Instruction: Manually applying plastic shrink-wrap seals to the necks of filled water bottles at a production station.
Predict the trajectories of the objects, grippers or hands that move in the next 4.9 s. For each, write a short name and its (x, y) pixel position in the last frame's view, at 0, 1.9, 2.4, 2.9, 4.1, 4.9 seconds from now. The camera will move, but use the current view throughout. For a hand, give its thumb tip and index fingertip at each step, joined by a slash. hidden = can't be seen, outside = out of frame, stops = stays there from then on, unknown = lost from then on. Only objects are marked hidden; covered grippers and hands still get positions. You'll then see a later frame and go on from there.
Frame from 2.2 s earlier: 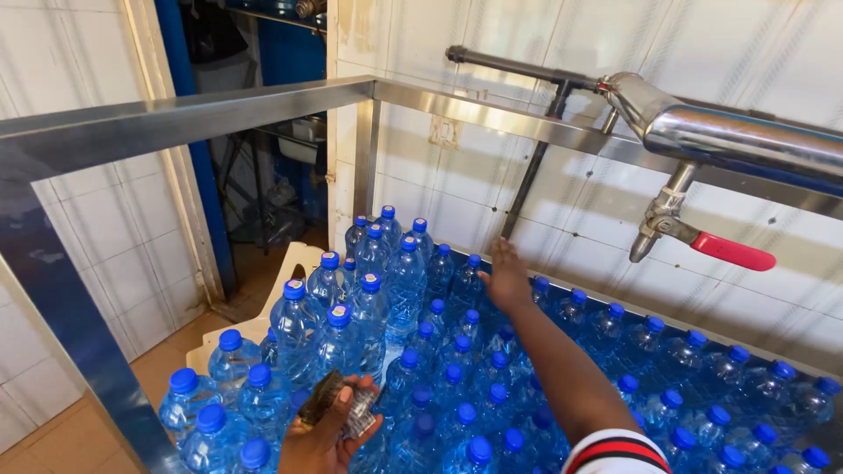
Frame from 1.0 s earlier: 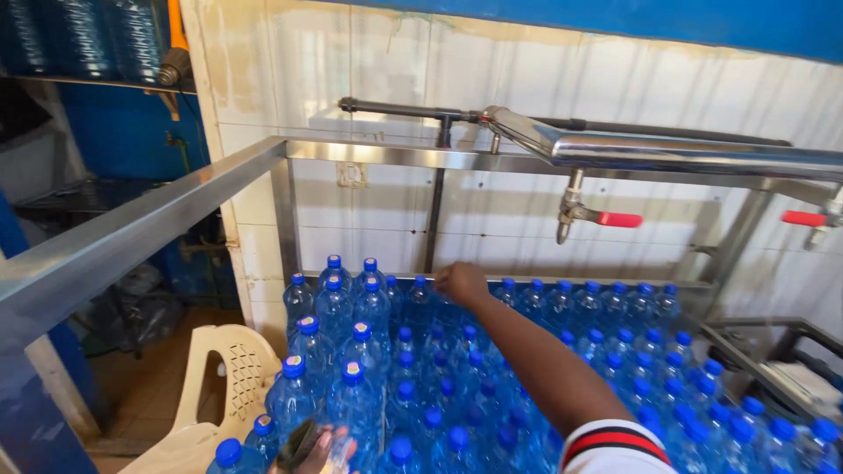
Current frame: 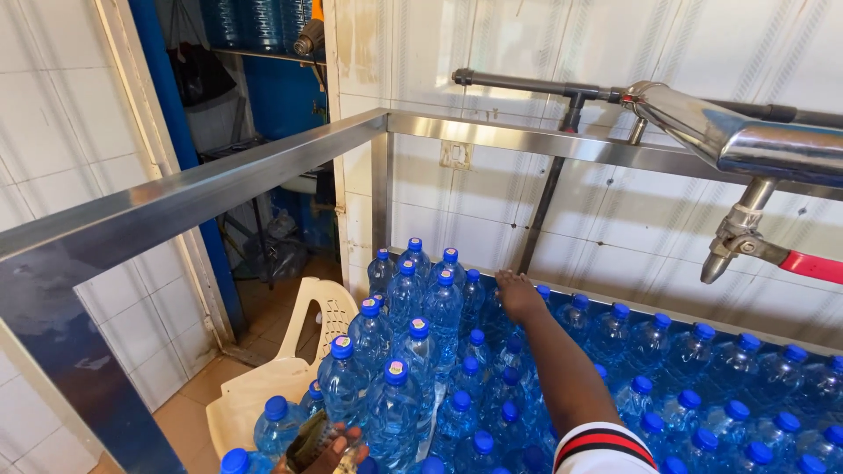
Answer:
stack of plastic shrink seals: (316, 442) hidden hidden (388, 428) (413, 437) (412, 410)
right hand: (497, 287)/(497, 268) (468, 264)/(464, 267) (460, 280)/(451, 258) (459, 277)/(458, 285) (462, 444)/(445, 437) (470, 414)/(457, 406)

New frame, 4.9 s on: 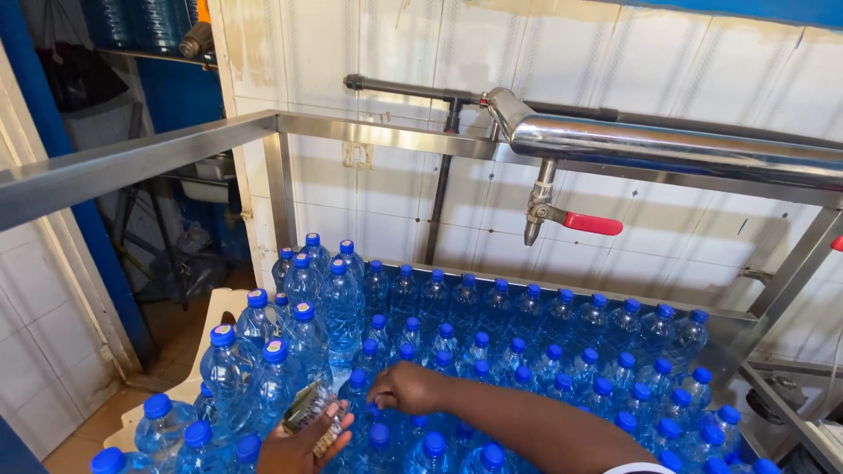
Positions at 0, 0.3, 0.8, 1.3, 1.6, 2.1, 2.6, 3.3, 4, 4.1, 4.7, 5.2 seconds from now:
stack of plastic shrink seals: (312, 411) (314, 407) (310, 403) stops
clear plastic shrink seal: hidden hidden hidden (348, 382) (330, 383) (364, 365) hidden hidden hidden hidden hidden hidden
clear plastic shrink seal: hidden hidden hidden hidden hidden hidden hidden hidden (327, 386) (324, 397) (367, 342) hidden
left hand: (332, 402)/(337, 407) (329, 399)/(331, 403) (327, 397)/(327, 397) (331, 390)/(333, 384) (325, 387)/(322, 387) (323, 387)/(321, 387) (324, 395)/(318, 396) (321, 391)/(318, 390) (319, 392)/(314, 396) (322, 394)/(315, 395) (318, 394)/(314, 402) (314, 391)/(312, 399)
right hand: (377, 408)/(366, 402) (375, 405)/(352, 400) (385, 427)/(358, 414) (338, 385)/(336, 386) (337, 383)/(337, 377) (367, 375)/(360, 366) (345, 381)/(332, 364) (326, 400)/(327, 381) (333, 383)/(333, 381) (343, 389)/(325, 397) (363, 341)/(364, 344) (350, 329)/(348, 315)

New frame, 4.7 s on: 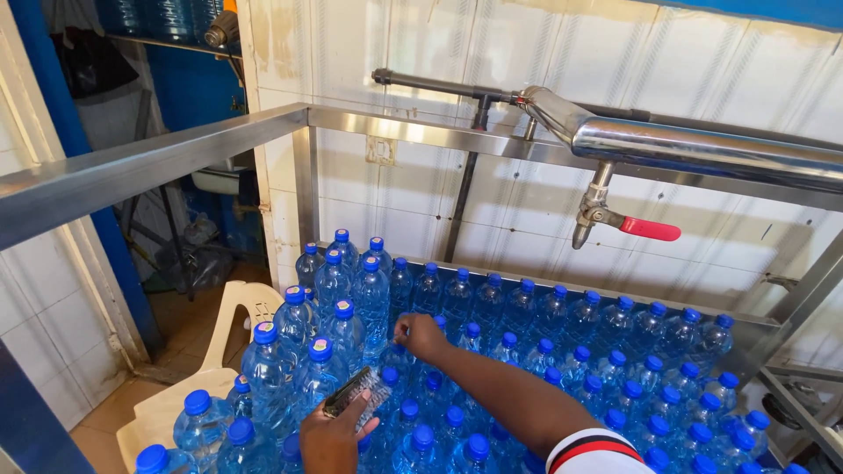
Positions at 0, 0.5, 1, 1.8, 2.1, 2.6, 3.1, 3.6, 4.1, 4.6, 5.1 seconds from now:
clear plastic shrink seal: hidden hidden (381, 378) (421, 312) (405, 315) hidden hidden hidden hidden hidden hidden
clear plastic shrink seal: hidden hidden hidden hidden hidden hidden hidden (376, 371) (378, 384) (441, 369) hidden
right hand: (394, 336)/(396, 339) (393, 325)/(385, 310) (378, 373)/(373, 376) (424, 305)/(423, 312) (401, 309)/(406, 312) (398, 320)/(401, 308) (395, 335)/(394, 313) (371, 378)/(373, 374) (383, 384)/(385, 380) (444, 375)/(436, 373) (426, 415)/(419, 369)

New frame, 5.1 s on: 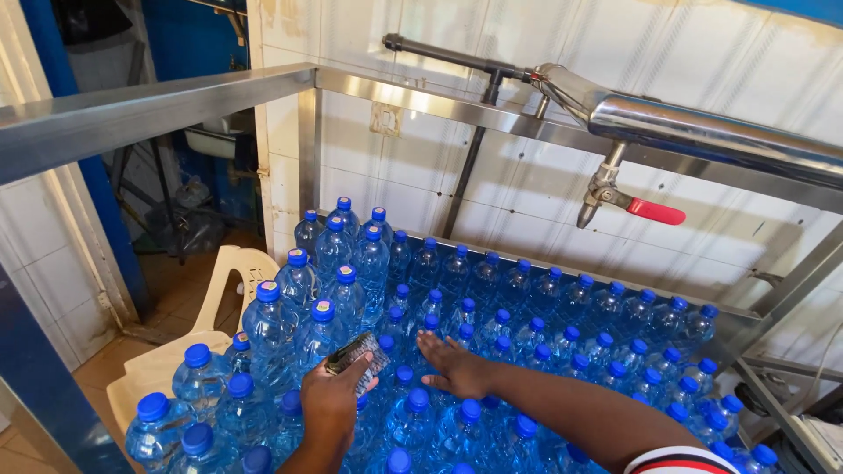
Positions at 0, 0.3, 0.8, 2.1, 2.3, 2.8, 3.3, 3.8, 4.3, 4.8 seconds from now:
clear plastic shrink seal: hidden (395, 339) (385, 355) (440, 319) (436, 316) hidden hidden hidden hidden hidden
right hand: (421, 380)/(415, 338) (385, 354)/(384, 338) (383, 358)/(393, 353) (439, 321)/(437, 318) (439, 317)/(434, 317) (426, 334)/(420, 306) (383, 352)/(383, 335) (361, 419)/(369, 393) (395, 342)/(391, 347) (382, 346)/(383, 349)

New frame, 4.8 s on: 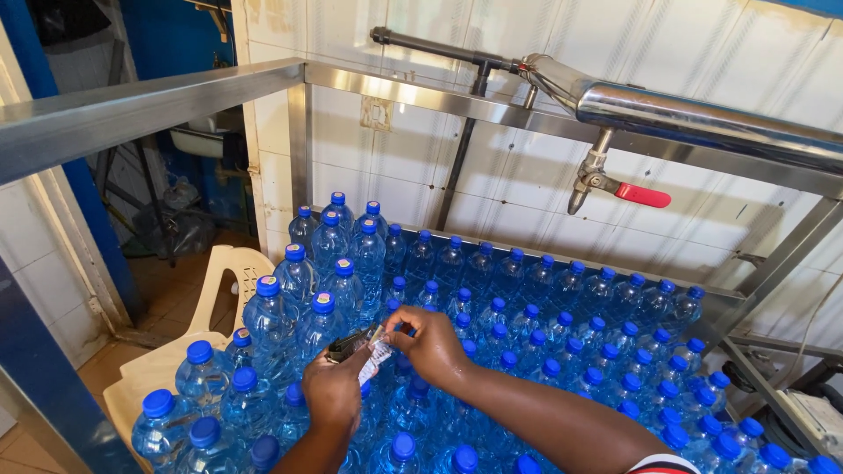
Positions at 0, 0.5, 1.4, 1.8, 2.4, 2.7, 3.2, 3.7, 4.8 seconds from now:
stack of plastic shrink seals: (357, 349) (357, 347) (358, 345) (368, 338) (409, 348) (395, 356) (396, 360) (394, 367) (430, 391)
clear plastic shrink seal: (383, 338) (430, 290) hidden hidden hidden hidden hidden hidden hidden
clear plastic shrink seal: hidden hidden hidden (395, 333) (434, 353) (447, 345) (431, 343) hidden hidden
left hand: (371, 344)/(365, 344) (369, 344)/(358, 341) (373, 338)/(361, 334) (386, 331)/(375, 327) (423, 348)/(416, 348) (411, 353)/(396, 349) (410, 356)/(395, 350) (409, 362)/(391, 359) (444, 391)/(438, 389)
right hand: (383, 333)/(385, 336) (429, 283)/(425, 283) (416, 293)/(423, 264) (393, 343)/(395, 326) (452, 349)/(438, 351) (449, 354)/(440, 343) (434, 359)/(431, 353) (454, 365)/(429, 336) (470, 391)/(469, 389)

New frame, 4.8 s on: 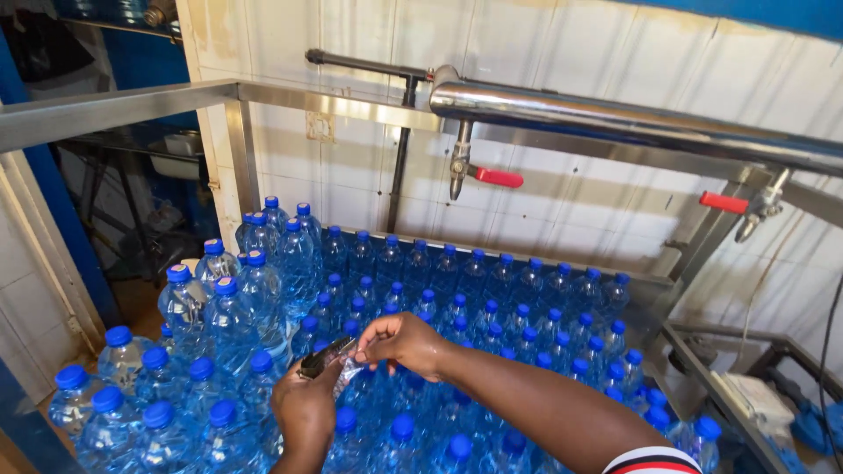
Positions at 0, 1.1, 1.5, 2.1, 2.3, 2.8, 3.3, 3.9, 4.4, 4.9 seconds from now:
stack of plastic shrink seals: (328, 359) (336, 362) (351, 350) (343, 349) (337, 357) (342, 360) (343, 353) (348, 355) (334, 346) (340, 348)
clear plastic shrink seal: hidden hidden (375, 333) (399, 297) (386, 302) hidden hidden hidden hidden hidden
clear plastic shrink seal: hidden hidden hidden hidden hidden hidden (366, 331) (372, 337) (402, 282) (392, 283)
left hand: (339, 359)/(338, 359) (351, 351)/(338, 349) (367, 345)/(361, 340) (355, 343)/(349, 345) (354, 349)/(344, 349) (358, 351)/(344, 351) (359, 341)/(347, 342) (368, 344)/(361, 343) (354, 337)/(347, 333) (358, 338)/(355, 335)
right hand: (357, 355)/(358, 354) (379, 339)/(365, 309) (376, 330)/(368, 330) (398, 299)/(394, 294) (384, 304)/(381, 301) (385, 310)/(374, 291) (371, 344)/(359, 320) (376, 331)/(377, 329) (401, 278)/(395, 277) (392, 276)/(392, 280)

